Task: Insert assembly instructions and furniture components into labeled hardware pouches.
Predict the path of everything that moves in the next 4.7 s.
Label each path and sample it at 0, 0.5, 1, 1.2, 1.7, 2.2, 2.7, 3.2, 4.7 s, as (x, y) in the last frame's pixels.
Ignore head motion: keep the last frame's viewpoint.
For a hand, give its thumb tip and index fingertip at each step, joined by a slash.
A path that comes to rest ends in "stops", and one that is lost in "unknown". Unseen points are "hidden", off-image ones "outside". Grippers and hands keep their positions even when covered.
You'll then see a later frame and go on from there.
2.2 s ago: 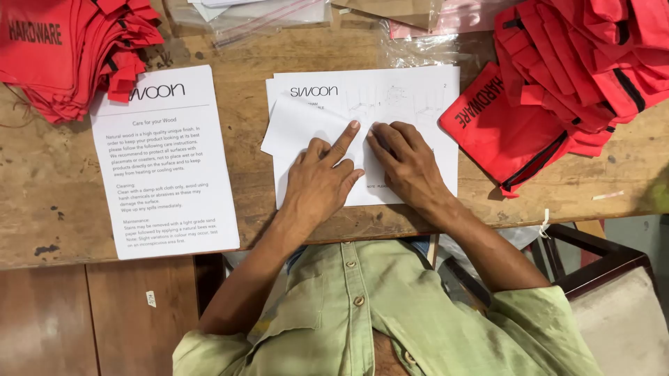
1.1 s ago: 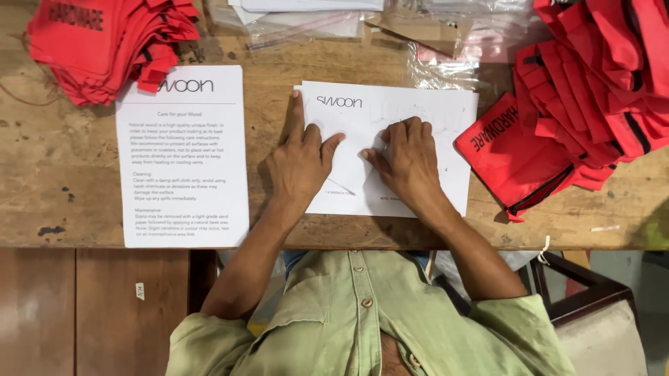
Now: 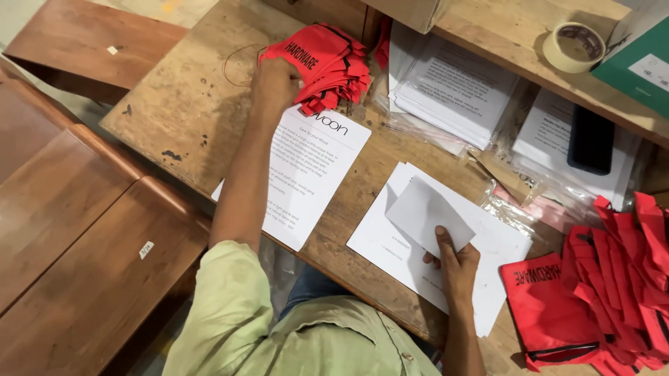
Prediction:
small folded white paper: (430, 216) (428, 216) (447, 213) (436, 219) (451, 214) hidden hidden hidden hidden
red HARDWARE zip pouch: (305, 54) (309, 53) (379, 113) (407, 208) (404, 220) (410, 176) (430, 186) (473, 196) (449, 200)
left hand: (302, 84)/(299, 78) (298, 82)/(296, 78) (373, 156)/(370, 149) (373, 249)/(383, 239) (380, 267)/(388, 257) (417, 203)/(424, 177) (386, 163)/(406, 143) (419, 222)/(434, 176) (434, 239)/(435, 225)
right hand: (440, 230)/(433, 237) (436, 226)/(430, 237) (447, 231)/(480, 212) (443, 236)/(432, 228) (436, 238)/(430, 228) (446, 221)/(430, 226) (461, 214)/(473, 216) (517, 215)/(531, 217) (433, 242)/(425, 240)

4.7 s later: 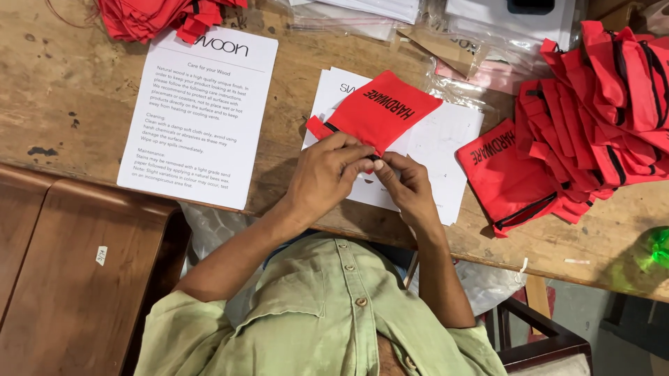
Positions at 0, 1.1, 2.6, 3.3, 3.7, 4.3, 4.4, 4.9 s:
small folded white paper: hidden (432, 171) (401, 166) (406, 169) (391, 170) (385, 167) (385, 168) (381, 171)
red HARDWARE zip pouch: (378, 113) (341, 108) (340, 117) (335, 121) (317, 115) (348, 104) (348, 100) (379, 97)
left hand: (371, 164)/(369, 148) (354, 159)/(351, 146) (355, 167)/(365, 151) (383, 145)/(377, 119) (376, 128)/(376, 119) (374, 155)/(384, 139) (376, 152)/(384, 138) (384, 151)/(390, 136)
right hand: (376, 164)/(368, 164) (445, 196)/(455, 173) (408, 194)/(422, 168) (397, 186)/(415, 162) (416, 177)/(415, 162) (403, 169)/(400, 165) (401, 174)/(399, 174) (372, 201)/(368, 192)

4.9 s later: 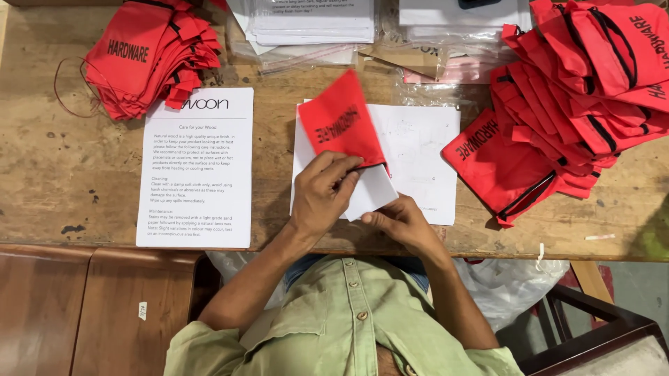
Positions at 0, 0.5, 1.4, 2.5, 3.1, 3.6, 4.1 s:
small folded white paper: (368, 189) (377, 168) (375, 160) hidden hidden hidden hidden
red HARDWARE zip pouch: (342, 125) (339, 131) (345, 134) (543, 59) (609, 79) stops
Swoon assembly instruction sheet: (395, 159) (395, 159) (395, 159) (395, 159) (395, 159) (361, 155) (362, 158)
left hand: (356, 171)/(358, 157) (356, 179)/(366, 162) (370, 180)/(364, 154) (362, 207)/(380, 201) (363, 232)/(366, 202) (357, 212)/(356, 202) (361, 222)/(359, 212)
right hand: (365, 218)/(361, 211) (359, 188)/(367, 184) (367, 178)/(378, 175) (542, 120)/(544, 124) (424, 240)/(428, 200) (427, 279)/(466, 231) (421, 196)/(462, 168)

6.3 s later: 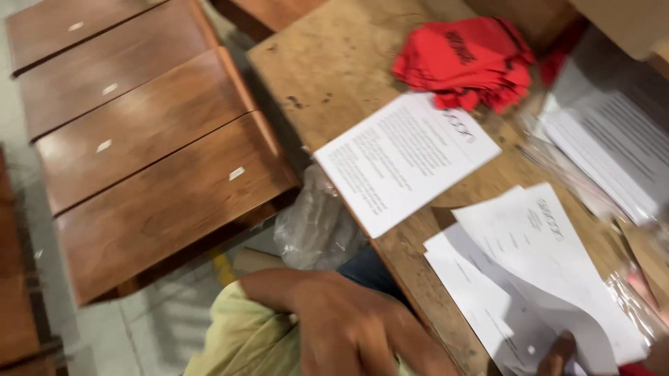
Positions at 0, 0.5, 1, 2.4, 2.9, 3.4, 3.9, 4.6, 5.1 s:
Swoon assembly instruction sheet: hidden hidden (543, 246) (471, 239) (423, 265) (382, 231) (447, 188) (514, 229) (509, 222)
Swoon wood care sheet: (408, 162) (399, 155) (400, 146) (365, 217) (352, 192) (372, 212) (444, 140) (530, 223) (524, 218)
left hand: (402, 370)/(452, 363) (353, 210)/(380, 198) (344, 190)/(369, 176) (299, 180)/(318, 182) (314, 175)/(326, 182) (324, 184)/(323, 168) (343, 189)/(340, 179) (443, 177)/(442, 161) (445, 185)/(439, 170)

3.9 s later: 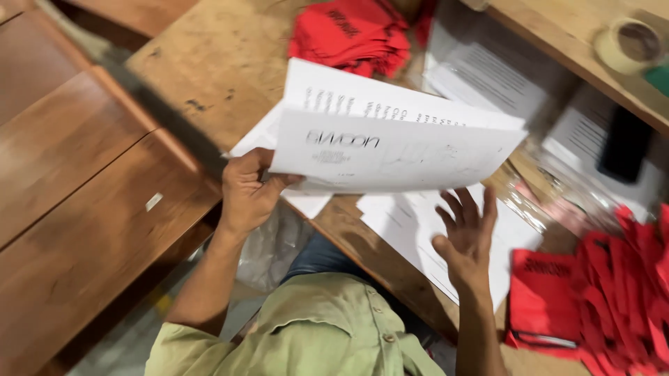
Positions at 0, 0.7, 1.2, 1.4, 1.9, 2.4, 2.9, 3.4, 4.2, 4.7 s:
Swoon assembly instruction sheet: (395, 155) (469, 178) (463, 172) (476, 163) (448, 208) (448, 214) (424, 211) (411, 207) (410, 211) (409, 213)
Swoon wood care sheet: (387, 107) (475, 169) (468, 167) (481, 159) (454, 206) (452, 211) (441, 207) (412, 202) stops
left hand: (300, 174)/(295, 165) (391, 144)/(388, 129) (393, 151)/(386, 138) (391, 146)/(385, 136) (386, 174)/(386, 174) (382, 152)/(391, 135) (387, 157)/(396, 154) (388, 156)/(398, 147) (385, 162)/(393, 140) (379, 174)/(397, 159)
right hand: (441, 234)/(494, 187) (531, 212)/(545, 205) (492, 213)/(505, 203) (497, 211)/(505, 207) (521, 266)/(527, 256) (488, 259)/(489, 252) (456, 262)/(449, 223) (383, 264)/(382, 229) (401, 195)/(427, 163) (403, 196)/(436, 173)

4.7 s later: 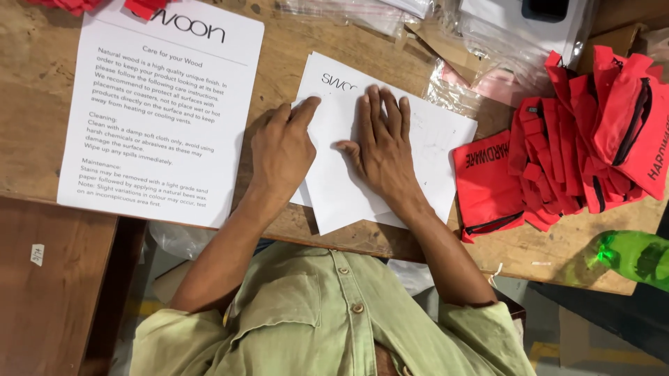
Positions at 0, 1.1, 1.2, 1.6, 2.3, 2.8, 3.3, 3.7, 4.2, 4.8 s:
Swoon assembly instruction sheet: (350, 162) (381, 135) (373, 129) (369, 137) (347, 147) (346, 137) (347, 136) (348, 134) (364, 147) (369, 153)
Swoon wood care sheet: (350, 162) (381, 135) (373, 129) (369, 137) (347, 147) (346, 137) (347, 136) (348, 134) (364, 147) (369, 153)
left hand: (299, 124)/(314, 98) (392, 153)/(422, 122) (385, 199)/(397, 159) (365, 216)/(370, 190) (358, 209)/(354, 185) (360, 209)/(350, 182) (359, 208)/(353, 179) (358, 206)/(372, 190) (367, 192)/(394, 169) (373, 195)/(411, 173)
right hand: (337, 143)/(367, 97) (407, 150)/(402, 139) (409, 150)/(404, 138) (397, 162)/(400, 147) (396, 170)/(375, 148) (392, 177)/(372, 159) (394, 179)/(372, 160) (394, 177)/(372, 157) (415, 200)/(416, 180) (415, 215)/(411, 178)

